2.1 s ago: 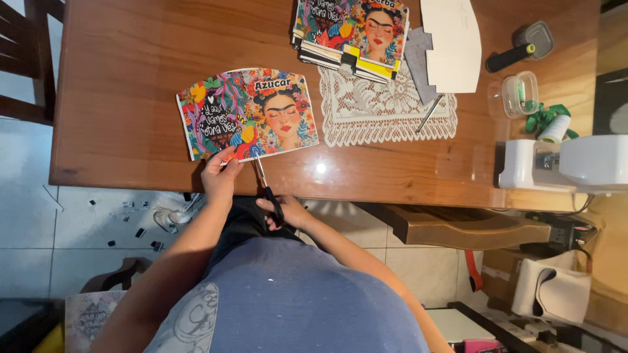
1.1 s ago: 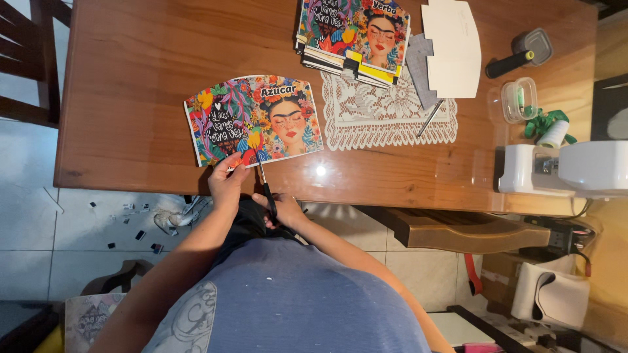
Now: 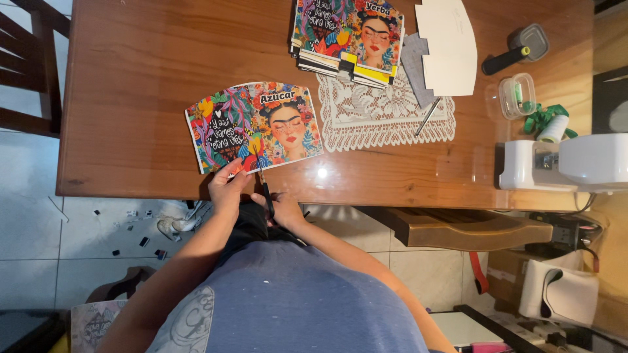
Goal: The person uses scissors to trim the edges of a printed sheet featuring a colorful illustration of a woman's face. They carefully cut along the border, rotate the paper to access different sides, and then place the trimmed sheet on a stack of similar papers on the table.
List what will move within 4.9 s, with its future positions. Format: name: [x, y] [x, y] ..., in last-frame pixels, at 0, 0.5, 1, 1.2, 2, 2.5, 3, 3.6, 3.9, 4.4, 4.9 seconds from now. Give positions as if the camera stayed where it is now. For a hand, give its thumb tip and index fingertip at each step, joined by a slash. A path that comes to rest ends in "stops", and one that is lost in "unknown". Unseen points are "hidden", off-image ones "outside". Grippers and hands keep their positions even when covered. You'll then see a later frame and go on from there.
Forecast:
colorful Azucar printed sheet: [255, 126] [249, 124] [248, 125] [248, 125] [248, 125] [263, 123] [267, 121] [283, 148] [303, 158] [319, 172] [328, 179]
black-handled scissors: [266, 190] [279, 198] [282, 184] [281, 184] [280, 185] [282, 181] [290, 180] [319, 207] [312, 199] [302, 188] [307, 193]
left hand: [245, 171]/[239, 157] [239, 169]/[232, 155] [239, 170]/[231, 156] [239, 170]/[232, 157] [241, 169]/[232, 154] [266, 157]/[253, 137] [275, 157]/[264, 132] [279, 176]/[283, 143] [286, 186]/[296, 152] [299, 200]/[311, 157] [311, 214]/[325, 156]
right hand: [251, 196]/[266, 212] [264, 206]/[277, 220] [267, 191]/[279, 206] [266, 192]/[279, 208] [267, 195]/[280, 209] [269, 191]/[279, 208] [279, 195]/[289, 214] [305, 241]/[332, 245] [310, 241]/[333, 239] [341, 214]/[350, 206] [342, 222]/[349, 206]

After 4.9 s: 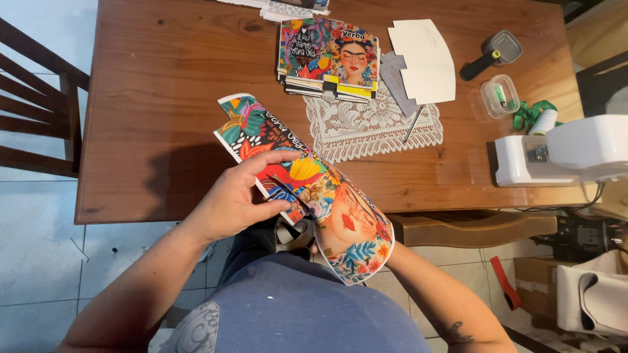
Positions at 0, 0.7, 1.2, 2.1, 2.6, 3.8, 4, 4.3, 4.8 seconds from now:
colorful Azucar printed sheet: [304, 176] [300, 162] [261, 153] [256, 151] [262, 142] [278, 147] [280, 148] [284, 149] [292, 158]
black-handled scissors: [302, 204] [314, 226] [322, 241] [308, 228] [302, 211] [306, 206] [307, 206] [307, 204] [315, 210]
small printed offcut: hidden [278, 196] [227, 190] hidden hidden hidden hidden hidden hidden
left hand: [293, 209]/[299, 156] [284, 210]/[288, 146] [231, 195]/[228, 159] [263, 200]/[256, 182] [284, 189]/[283, 153] [292, 187]/[289, 148] [292, 188]/[290, 149] [297, 191]/[297, 149] [289, 199]/[299, 159]
right hand: [337, 228]/[344, 214] [314, 250]/[326, 214] [326, 265]/[349, 263] [306, 248]/[321, 249] [297, 236]/[311, 241] [301, 230]/[318, 240] [301, 230]/[319, 240] [303, 231]/[317, 239] [313, 237]/[329, 243]

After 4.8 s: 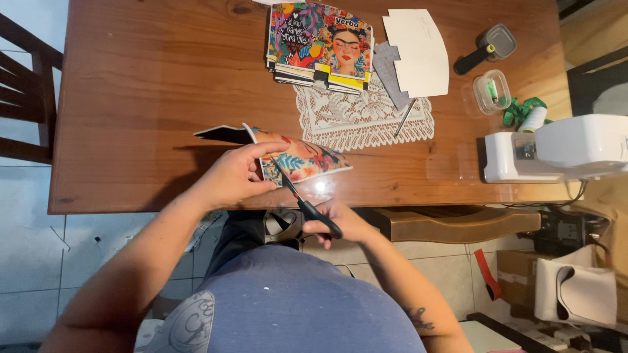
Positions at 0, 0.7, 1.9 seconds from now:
colorful Azucar printed sheet: [278, 147] [288, 163] [295, 179]
black-handled scissors: [301, 201] [327, 213] [324, 213]
left hand: [274, 190]/[285, 148] [272, 194]/[302, 161] [280, 219]/[315, 185]
right hand: [299, 229]/[315, 236] [329, 249]/[350, 243] [330, 247]/[351, 234]

